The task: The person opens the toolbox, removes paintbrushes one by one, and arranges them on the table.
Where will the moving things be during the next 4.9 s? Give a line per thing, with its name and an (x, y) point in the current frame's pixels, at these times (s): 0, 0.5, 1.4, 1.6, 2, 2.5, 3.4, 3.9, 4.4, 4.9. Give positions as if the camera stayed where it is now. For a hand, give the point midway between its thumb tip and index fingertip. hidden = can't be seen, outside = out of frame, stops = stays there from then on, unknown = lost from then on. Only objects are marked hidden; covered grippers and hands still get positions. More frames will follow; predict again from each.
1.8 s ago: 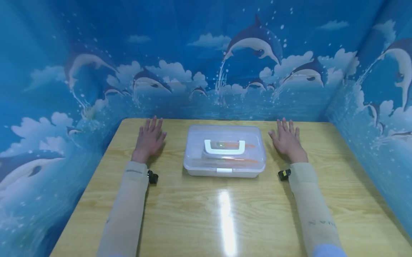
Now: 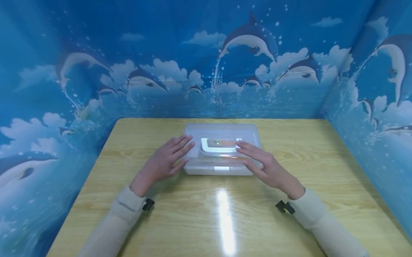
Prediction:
left hand: (190, 152) (195, 157) (195, 161) stops
right hand: (239, 156) (218, 180) (219, 190) (220, 187) (223, 181) (224, 177) (224, 173) (223, 173) (224, 175) (225, 177)

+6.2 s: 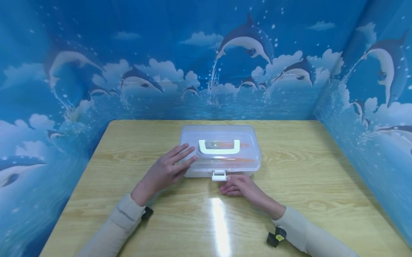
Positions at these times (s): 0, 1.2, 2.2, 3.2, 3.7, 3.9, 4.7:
left hand: (192, 164) (192, 163) (192, 164) (191, 163) (191, 158) (191, 156) (192, 152)
right hand: (224, 180) (225, 183) (247, 158) (250, 156) (251, 151) stops

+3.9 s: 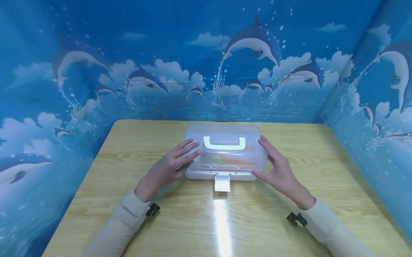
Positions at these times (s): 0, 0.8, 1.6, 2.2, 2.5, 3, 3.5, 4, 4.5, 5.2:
translucent plastic toolbox: (225, 152) (225, 153) (225, 154) (224, 153) (224, 151) (224, 149) (224, 148) (224, 146) (223, 144) (224, 141)
left hand: (195, 158) (196, 154) (188, 164) (182, 184) (181, 188) (180, 188) (182, 187) (183, 185) stops
right hand: (256, 157) (257, 155) (260, 145) (261, 133) (260, 128) (260, 123) (260, 118) (259, 111) (259, 105) (261, 101)

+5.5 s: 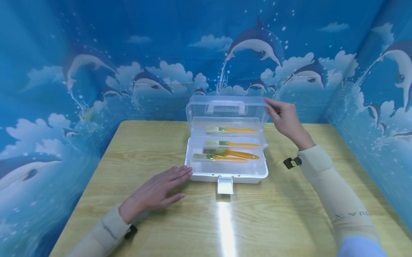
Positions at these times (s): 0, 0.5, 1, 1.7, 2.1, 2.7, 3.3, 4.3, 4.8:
right hand: (265, 102) (262, 98) (260, 98) (257, 98) (257, 100) (253, 103) (250, 109) (251, 116) (252, 117)

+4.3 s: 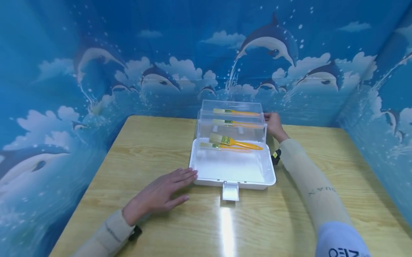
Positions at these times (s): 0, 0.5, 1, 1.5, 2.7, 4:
right hand: (260, 117) (261, 117) (264, 119) (273, 110) (240, 145) (232, 148)

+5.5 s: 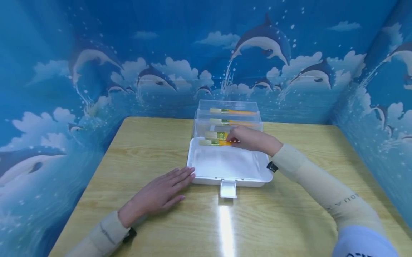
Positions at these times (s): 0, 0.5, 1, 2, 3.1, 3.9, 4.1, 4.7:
narrow orange-handled paintbrush: (225, 143) (225, 142) (226, 141) (227, 138) (239, 133) (260, 130) (264, 131) (276, 131)
right hand: (228, 146) (229, 144) (228, 143) (230, 140) (246, 136) (267, 138) (271, 137) (282, 138)

